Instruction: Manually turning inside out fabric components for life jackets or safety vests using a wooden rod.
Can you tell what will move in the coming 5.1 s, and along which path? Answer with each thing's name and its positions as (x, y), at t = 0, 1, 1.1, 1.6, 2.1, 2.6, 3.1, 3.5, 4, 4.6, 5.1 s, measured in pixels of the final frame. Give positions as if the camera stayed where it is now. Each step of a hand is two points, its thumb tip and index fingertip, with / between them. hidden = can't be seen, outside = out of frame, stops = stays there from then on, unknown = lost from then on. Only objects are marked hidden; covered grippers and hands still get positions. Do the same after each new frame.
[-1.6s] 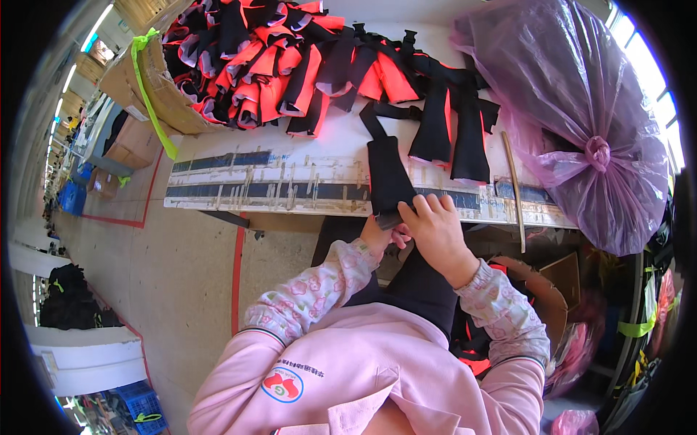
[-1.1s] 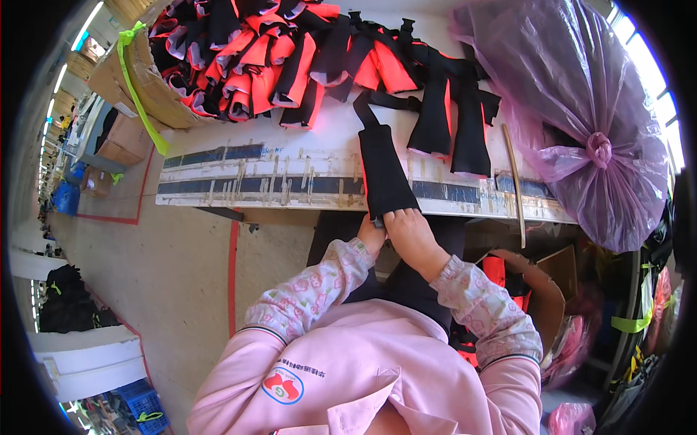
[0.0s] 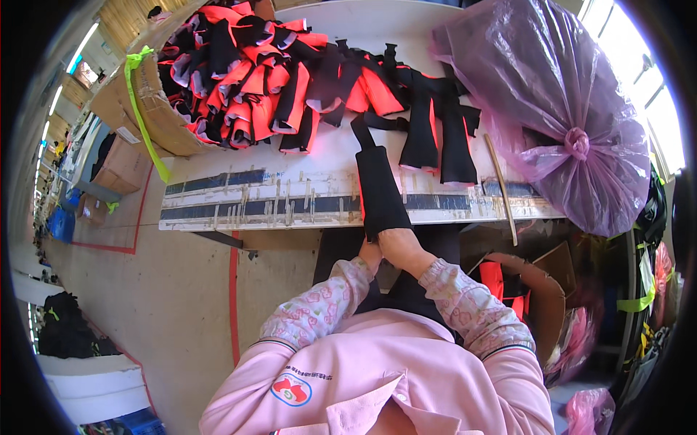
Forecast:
black and orange fabric pouch with strap: (380, 192) (374, 191) (371, 188) (372, 190) (362, 187) (366, 205) (369, 192) (385, 196) (381, 195) (356, 167) (372, 180)
wooden rod: (502, 188) (502, 188) (502, 188) (502, 188) (502, 188) (502, 188) (502, 188) (502, 188) (504, 180) (441, 241) (432, 248)
left hand: (389, 236)/(386, 224) (381, 228)/(384, 228) (380, 229)/(381, 228) (368, 236)/(376, 235) (368, 232)/(372, 234) (371, 240)/(372, 242) (376, 231)/(380, 236) (355, 181)/(378, 177) (379, 176)/(378, 170) (319, 141)/(332, 133) (352, 155)/(356, 148)
right hand: (383, 243)/(384, 240) (401, 227)/(393, 205) (388, 232)/(378, 210) (377, 245)/(371, 225) (370, 230)/(369, 208) (345, 176)/(360, 149) (395, 238)/(389, 221) (417, 233)/(411, 225) (513, 229)/(519, 214) (482, 276)/(479, 289) (465, 270)/(465, 281)

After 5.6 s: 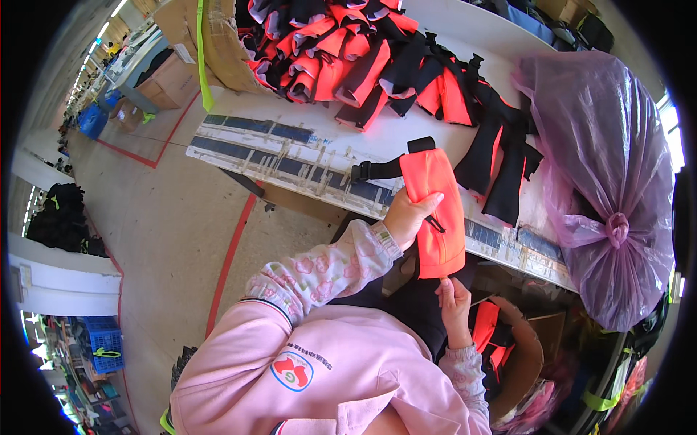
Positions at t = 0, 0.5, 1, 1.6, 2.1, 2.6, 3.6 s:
black and orange fabric pouch with strap: (435, 212) (429, 204) (423, 193) (432, 215) (449, 230) (505, 348) hidden
wooden rod: (444, 281) (453, 277) (462, 273) (463, 277) (465, 292) (607, 350) (538, 225)
black and orange fabric pouch with strap: (480, 158) (480, 158) (480, 158) (480, 158) (480, 158) (480, 158) (449, 156)
left hand: (441, 196)/(442, 188) (430, 195)/(437, 172) (421, 184)/(426, 155) (428, 208)/(432, 179) (441, 223)/(446, 194) (447, 359)/(470, 345) (426, 164)/(420, 167)
right hand: (448, 280)/(442, 295) (459, 287)/(457, 294) (470, 291)/(462, 301) (469, 282)/(464, 292) (469, 293)/(466, 304) (574, 383)/(561, 381) (432, 213)/(455, 185)

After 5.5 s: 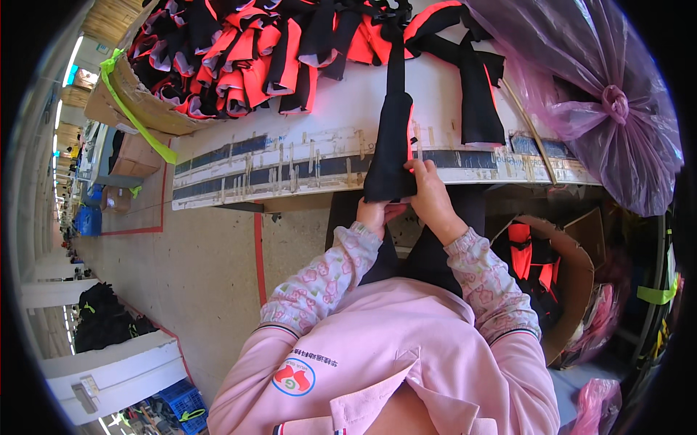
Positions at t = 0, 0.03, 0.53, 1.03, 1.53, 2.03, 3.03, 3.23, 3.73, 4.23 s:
wooden rod: (530, 128) (530, 128) (530, 128) (530, 128) (530, 128) (530, 128) (486, 190) (462, 241) (475, 235) (443, 214)
black and orange fabric pouch with strap: (391, 149) (391, 149) (390, 152) (408, 161) (398, 155) (394, 152) (413, 151) (421, 148) (434, 155) (411, 156)
left hand: (392, 190)/(396, 189) (392, 191)/(396, 188) (394, 180)/(408, 182) (410, 196)/(417, 198) (408, 192)/(415, 189) (401, 185)/(413, 185) (419, 182)/(433, 187) (418, 179)/(430, 186) (441, 192)/(441, 191) (430, 200)/(434, 200)
right hand: (411, 196)/(412, 168) (410, 196)/(411, 168) (411, 201)/(412, 170) (386, 157)/(403, 118) (373, 148)/(386, 113) (387, 133)/(388, 109) (511, 255)/(509, 254) (503, 292)/(501, 294) (491, 268)/(492, 273) (445, 216)/(448, 236)

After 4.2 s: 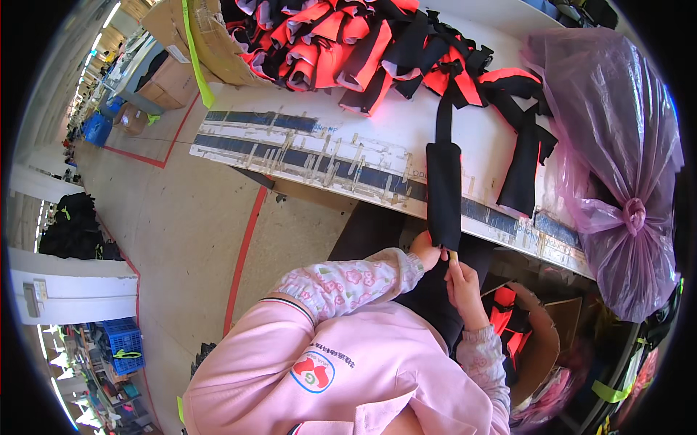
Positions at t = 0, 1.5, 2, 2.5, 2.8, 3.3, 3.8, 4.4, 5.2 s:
wooden rod: (453, 259) (445, 254) (557, 219) (548, 179) stops
black and orange fabric pouch with strap: (443, 196) (441, 187) (443, 173) (437, 175) (432, 177) (434, 175) (442, 172) (442, 166) (467, 178)
gray foam pad: hidden hidden hidden hidden hidden (557, 160) (522, 173) (527, 159) (461, 227)
left hand: (445, 242)/(449, 243) (435, 226)/(441, 234) (433, 207)/(437, 216) (428, 212)/(431, 225) (424, 218)/(429, 229) (426, 214)/(429, 226) (435, 209)/(438, 221) (438, 201)/(445, 210) (461, 217)/(471, 217)
right hand: (455, 262)/(451, 280) (443, 274)/(436, 285) (545, 271)/(544, 269) (592, 193)/(592, 188) (596, 188)/(600, 183) (547, 212)/(556, 193) (527, 159)/(531, 134) (542, 160)/(558, 133) (479, 243)/(485, 232)

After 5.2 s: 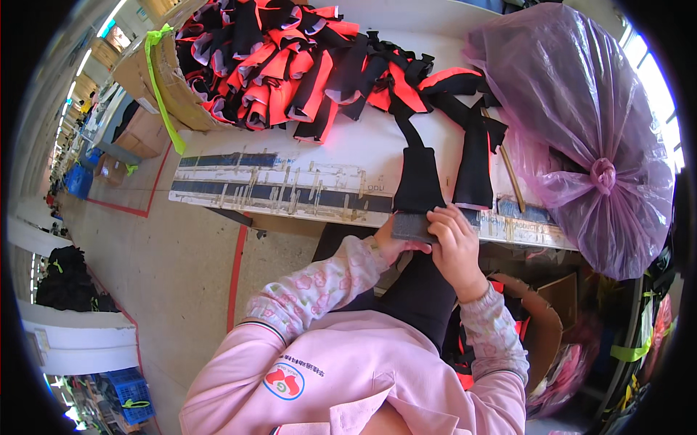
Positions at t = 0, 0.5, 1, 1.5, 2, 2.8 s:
black and orange fabric pouch with strap: (418, 182) (414, 187) (408, 197) (402, 196) stops
gray foam pad: (414, 226) (400, 232) hidden hidden hidden hidden
left hand: (419, 219)/(429, 217) (415, 226)/(420, 219) (412, 244)/(417, 235) (412, 245)/(415, 240) (409, 239)/(414, 234) (404, 229)/(413, 232)
right hand: (436, 239)/(437, 227) (411, 244)/(411, 228) (409, 251)/(409, 251) (404, 253)/(406, 258) (398, 242)/(407, 250) (400, 244)/(396, 240)

